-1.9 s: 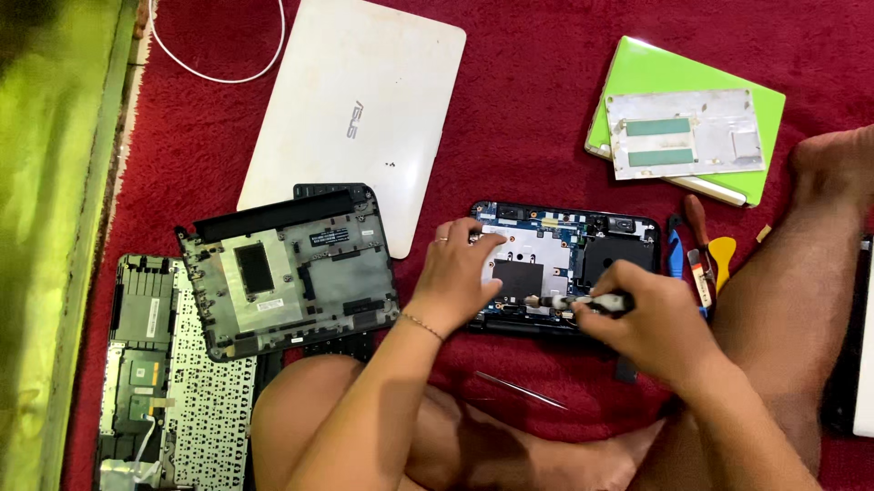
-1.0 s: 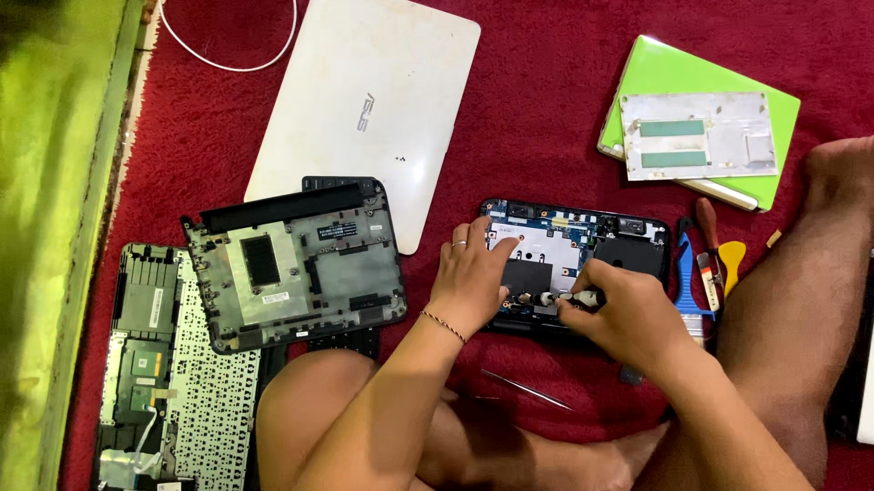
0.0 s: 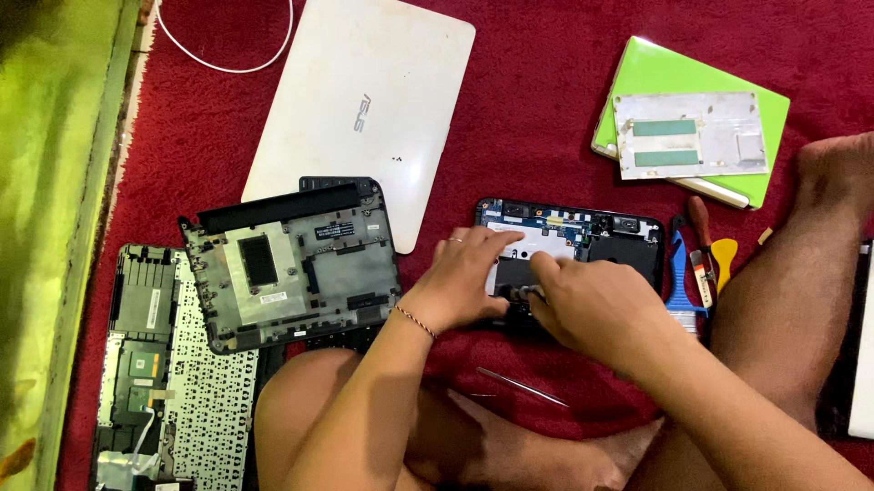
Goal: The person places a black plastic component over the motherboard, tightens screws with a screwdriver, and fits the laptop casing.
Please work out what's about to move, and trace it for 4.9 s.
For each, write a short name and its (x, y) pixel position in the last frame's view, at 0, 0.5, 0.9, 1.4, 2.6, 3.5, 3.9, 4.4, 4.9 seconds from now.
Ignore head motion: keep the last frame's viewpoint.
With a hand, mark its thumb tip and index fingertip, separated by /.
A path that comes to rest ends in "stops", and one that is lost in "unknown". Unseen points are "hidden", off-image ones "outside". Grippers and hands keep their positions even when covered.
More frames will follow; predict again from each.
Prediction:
silver and black screwdriver: (527, 293) (522, 288) (519, 279) (523, 280) (582, 363) (569, 369) stops
small black HP laptop: (569, 251) (571, 244) (571, 244) (571, 244) (580, 282) (555, 277) (560, 273) (573, 268) (563, 272)
left hand: (499, 306)/(518, 236) (535, 313)/(547, 220) (539, 302)/(548, 221) (532, 304)/(544, 219) (514, 344)/(515, 251) (467, 310)/(458, 269) (454, 302)/(463, 261) (464, 305)/(469, 256) (472, 303)/(470, 264)
right hand: (539, 300)/(547, 280) (532, 293)/(545, 270) (532, 276)/(552, 270) (541, 291)/(550, 272) (606, 383)/(600, 365) (639, 294)/(638, 280) (649, 296)/(651, 276) (646, 296)/(666, 269) (647, 293)/(648, 275)

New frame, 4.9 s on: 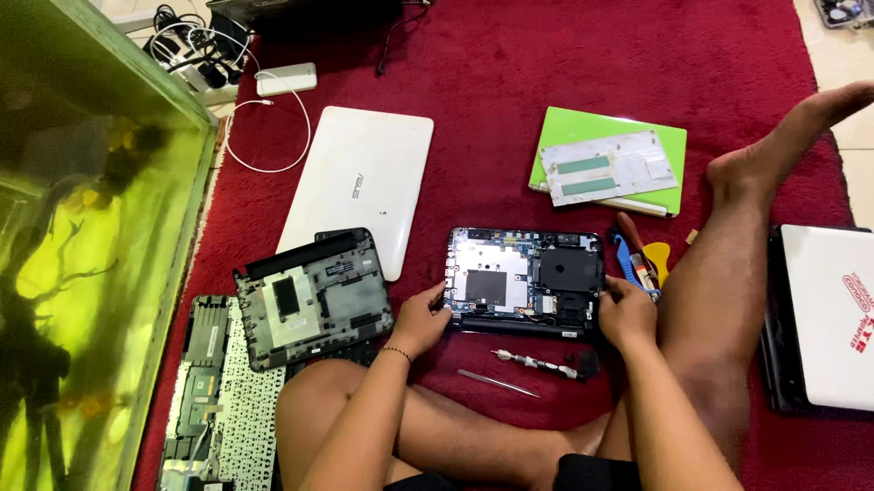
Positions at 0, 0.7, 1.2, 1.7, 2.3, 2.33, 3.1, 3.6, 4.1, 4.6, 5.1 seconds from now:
small black HP laptop: (523, 281) (524, 280) (525, 279) (525, 279) (525, 275) (525, 275) (522, 275) (520, 275) (520, 274) (454, 293) (454, 293)
black laptop bottom cover: (314, 299) (314, 299) (314, 299) (314, 299) (314, 299) (314, 299) (314, 299) (314, 299) (314, 299) (311, 308) (341, 295)
left hand: (447, 310)/(445, 283) (447, 307)/(444, 281) (445, 298)/(446, 283) (445, 297)/(446, 283) (449, 301)/(446, 284) (449, 300)/(445, 282) (444, 293)/(443, 279) (450, 296)/(444, 282) (449, 297)/(444, 283) (325, 283)/(305, 265) (257, 323)/(239, 314)
right hand: (603, 293)/(603, 279) (601, 292)/(604, 278) (603, 292)/(605, 278) (601, 291)/(606, 277) (606, 289)/(607, 274) (606, 289)/(606, 273) (601, 291)/(607, 271) (599, 293)/(605, 268) (597, 297)/(605, 269) (443, 277)/(439, 242) (379, 291)/(383, 260)

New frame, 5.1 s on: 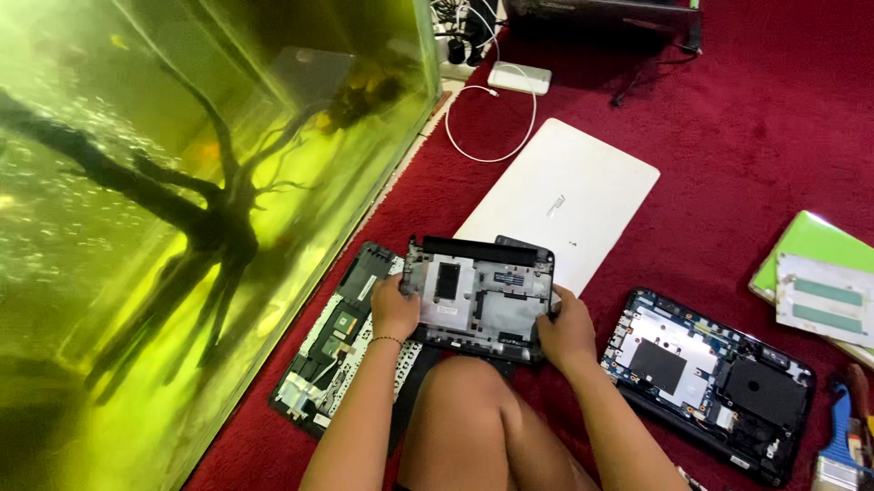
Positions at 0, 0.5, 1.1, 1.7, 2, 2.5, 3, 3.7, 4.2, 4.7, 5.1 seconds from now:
small black HP laptop: (707, 381) (707, 381) (707, 381) (707, 381) (797, 393) (802, 391) (798, 393) (823, 388) (844, 387) (818, 362) (809, 358)
black laptop bottom cover: (479, 297) (551, 286) (770, 395) (715, 375) (700, 379) (703, 381) (699, 382) (705, 377) (709, 382) (710, 383) (714, 388)
left hand: (415, 293)/(399, 276) (464, 274)/(450, 247) (647, 318)/(653, 314) (630, 339)/(626, 310) (621, 340)/(623, 313) (625, 347)/(623, 316) (621, 348)/(621, 318) (634, 370)/(624, 319) (655, 382)/(650, 319) (660, 365)/(653, 306) (658, 364)/(654, 307)
right hand: (538, 318)/(551, 288) (645, 309)/(662, 288) outside (806, 423)/(827, 405) (782, 434)/(807, 418) (784, 439)/(810, 423) (785, 439)/(813, 420) (736, 444)/(825, 410) (720, 382)/(766, 331) (713, 379)/(734, 331) (715, 381)/(736, 329)

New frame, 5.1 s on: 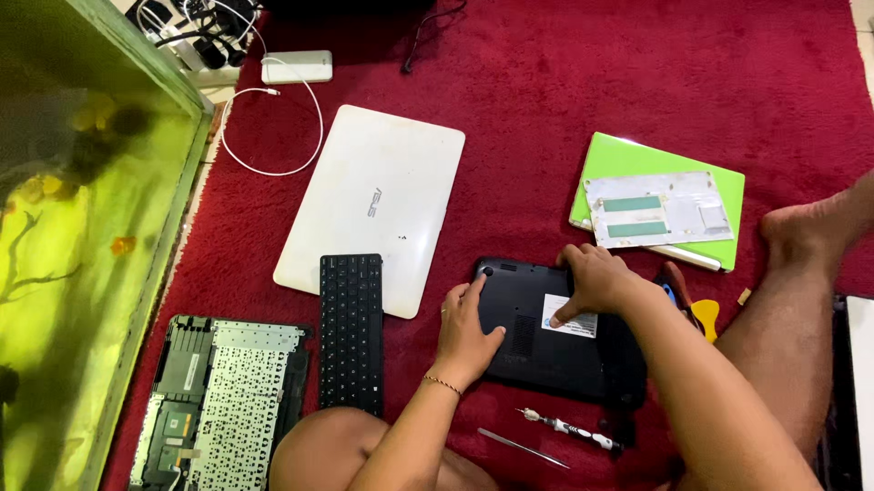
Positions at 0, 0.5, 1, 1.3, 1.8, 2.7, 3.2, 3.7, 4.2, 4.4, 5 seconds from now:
small black HP laptop: (559, 331) (559, 330) (558, 329) (563, 317) (548, 322) (556, 348) (561, 359) (565, 362) (599, 366) (612, 369) (627, 364)
black laptop bottom cover: (559, 330) (559, 329) (559, 331) (561, 327) (556, 369) (556, 394) (613, 397) (561, 394) (578, 397) (591, 392) (525, 387)
left hand: (501, 332)/(483, 276) (499, 331)/(485, 277) (497, 301)/(468, 256) (459, 273)/(478, 268) (454, 273)/(482, 270) (474, 356)/(477, 383) (466, 373)/(476, 371) (526, 387)/(501, 368) (566, 387)/(556, 378) (561, 383)/(553, 370) (660, 397)/(665, 394)
right hand: (554, 326)/(561, 267) (554, 322)/(563, 269) (564, 335)/(578, 276) (572, 334)/(585, 275) (565, 366)/(597, 348) (555, 401)/(577, 370) (511, 387)/(523, 377) (566, 394)/(579, 375) (600, 390)/(603, 383) (631, 387)/(645, 371) (668, 396)/(677, 378)

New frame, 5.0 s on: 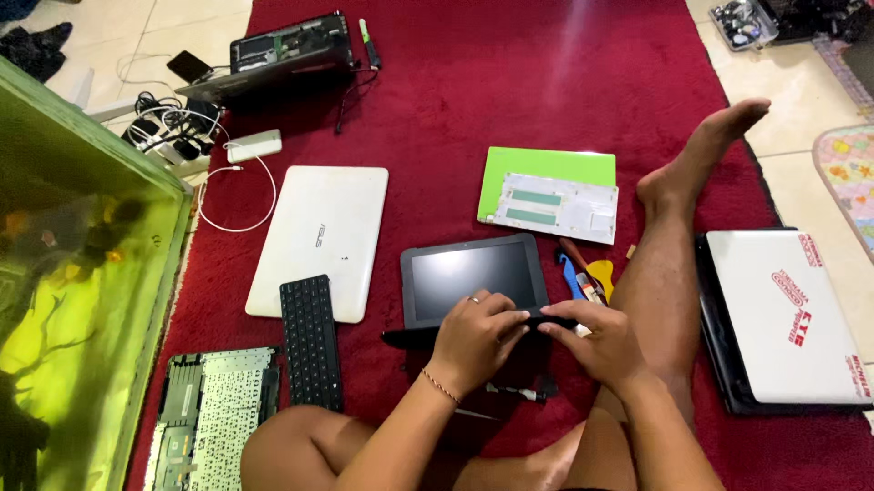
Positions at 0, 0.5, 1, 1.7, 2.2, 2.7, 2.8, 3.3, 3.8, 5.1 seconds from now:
small black HP laptop: (475, 297) (512, 281) (453, 287) (456, 273) (500, 273) (503, 271) (499, 270) (513, 271) (475, 250) (436, 311)
black laptop bottom cover: (423, 340) (534, 319) (410, 338) (414, 332) (496, 316) (481, 323) (474, 322) (508, 314) (476, 300) (465, 331)
left hand: (523, 325)/(525, 321) (528, 319)/(526, 300) (378, 332)/(372, 315) (389, 313)/(387, 307) (488, 319)/(483, 290) (454, 313)/(451, 283) (455, 312)/(456, 289) (496, 315)/(465, 307) (364, 315)/(356, 287) (434, 320)/(429, 307)
right hand: (541, 327)/(542, 311) (561, 320)/(568, 292) (445, 326)/(439, 301) (437, 309)/(435, 295) (511, 305)/(509, 279) (505, 302)/(507, 284) (489, 309)/(493, 281) (551, 295)/(578, 270) (590, 288)/(600, 273) (497, 318)/(501, 298)

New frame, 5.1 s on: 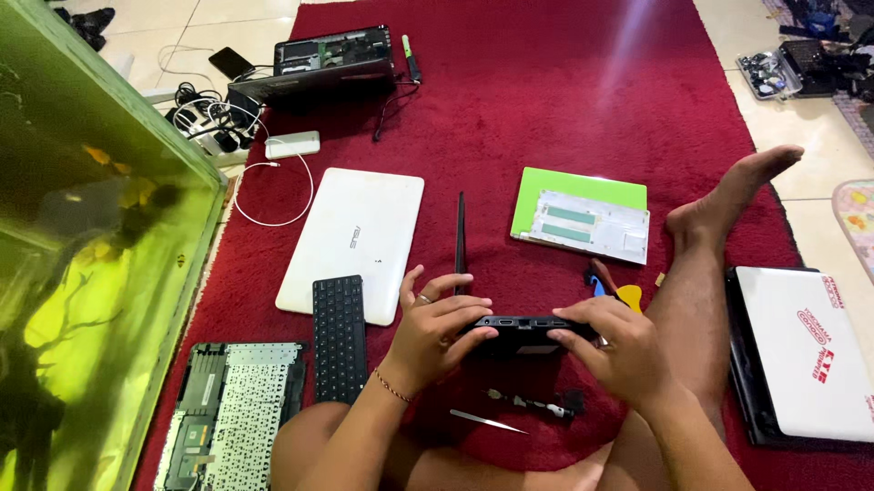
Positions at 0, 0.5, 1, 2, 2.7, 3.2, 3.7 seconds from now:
small black HP laptop: (494, 322) (476, 301) (465, 300) (504, 292) (505, 307) (506, 314) (510, 301)
black laptop bottom cover: (523, 344) (584, 340) (550, 350) hidden hidden hidden hidden
left hand: (496, 330)/(490, 318) (572, 334)/(574, 315) (538, 349)/(535, 330) (436, 318)/(416, 290) (430, 322)/(432, 301) (432, 286)/(434, 277) (437, 276)/(435, 279)
right hand: (553, 335)/(557, 315) (583, 337)/(585, 315) (585, 365)/(578, 333) (574, 330)/(578, 307) (575, 324)/(583, 321) (586, 284)/(580, 286) (584, 270)/(584, 286)

